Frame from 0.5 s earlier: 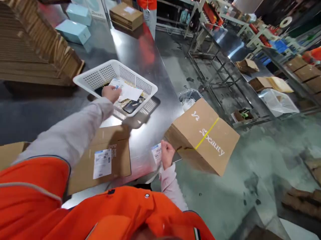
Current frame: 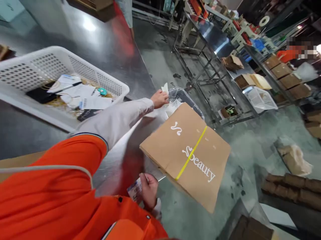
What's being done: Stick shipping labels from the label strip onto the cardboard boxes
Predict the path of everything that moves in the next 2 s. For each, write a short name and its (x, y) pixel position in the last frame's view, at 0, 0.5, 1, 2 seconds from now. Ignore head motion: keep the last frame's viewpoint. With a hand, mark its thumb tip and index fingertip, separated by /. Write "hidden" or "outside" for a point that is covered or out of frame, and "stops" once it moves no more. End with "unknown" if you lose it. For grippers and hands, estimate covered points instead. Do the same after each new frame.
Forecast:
strip of shipping labels: (135, 190) (128, 198) hidden hidden
left hand: (167, 102)/(167, 104) (150, 108)/(151, 108) unknown
right hand: (141, 173)/(139, 182) (137, 181)/(138, 178) unknown

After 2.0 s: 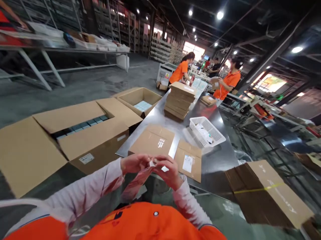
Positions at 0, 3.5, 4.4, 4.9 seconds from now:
strip of shipping labels: (139, 180) (156, 152) (147, 160) (132, 157)
right hand: (153, 169)/(153, 168) (157, 152)/(157, 154) (154, 143)/(155, 143) (140, 167)/(139, 159)

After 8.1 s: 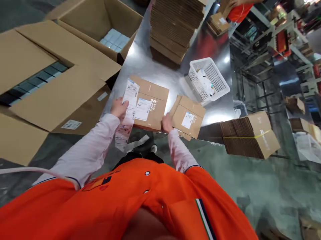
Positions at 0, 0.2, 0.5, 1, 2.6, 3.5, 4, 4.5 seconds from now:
strip of shipping labels: hidden (138, 106) (157, 114) (144, 137) (142, 109) (138, 128) (120, 128) (131, 106)
flattened cardboard box: hidden (163, 101) (189, 116) (187, 120) hidden hidden hidden hidden
flattened cardboard box: hidden hidden (142, 104) (142, 104) (184, 109) (186, 116) stops
flattened cardboard box: hidden hidden hidden hidden (137, 101) (137, 101) (137, 101) (155, 101)

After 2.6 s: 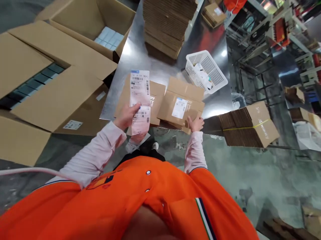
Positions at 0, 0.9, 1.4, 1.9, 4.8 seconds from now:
strip of shipping labels: (140, 103) (137, 124) (120, 124) (129, 102) (157, 115)
flattened cardboard box: (182, 103) (184, 110) (184, 110) (184, 110) hidden
left hand: (143, 104)/(142, 105) (141, 123)/(141, 121) (123, 126)/(123, 127) (130, 97)/(130, 97) (159, 119)/(153, 120)
right hand: (186, 114)/(193, 112) (140, 101)/(141, 101) (133, 133)/(129, 122) (164, 110)/(167, 108) (158, 118)/(159, 113)

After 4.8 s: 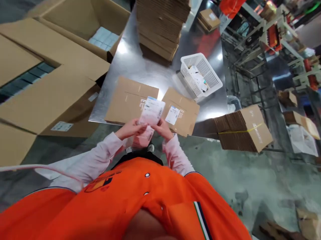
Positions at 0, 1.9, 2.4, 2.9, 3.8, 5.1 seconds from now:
strip of shipping labels: (149, 119) (122, 111) (123, 113) (125, 119) (130, 131) (111, 138)
flattened cardboard box: (131, 101) (131, 101) (140, 106) (166, 98) (179, 110) (179, 110)
left hand: (150, 123)/(145, 123) (122, 100)/(122, 102) (122, 105)/(121, 107) unknown
right hand: (151, 121)/(152, 116) (148, 112)/(154, 108) (144, 121)/(153, 114) (179, 110)/(185, 105) (129, 118)/(131, 120) (127, 130)/(125, 121)

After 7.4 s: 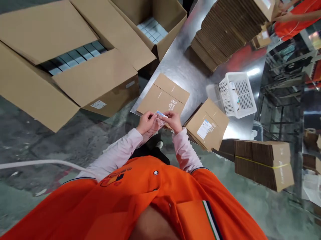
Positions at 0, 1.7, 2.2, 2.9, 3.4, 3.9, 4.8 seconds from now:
strip of shipping labels: (156, 125) (163, 99) (159, 109) (163, 126) (153, 135) (151, 129) (146, 111)
flattened cardboard box: (164, 98) (164, 98) (171, 95) (212, 126) (217, 129) stops
left hand: (157, 116)/(154, 119) (160, 94)/(159, 99) (163, 102)/(164, 104) (172, 117)/(171, 115) (162, 126)/(158, 125) (158, 122)/(153, 121) (149, 97)/(148, 96)
right hand: (157, 117)/(162, 116) (173, 120)/(181, 116) (168, 123)/(172, 116) (184, 138)/(191, 125) (157, 130)/(158, 128) (157, 114)/(160, 117) (170, 122)/(175, 120)

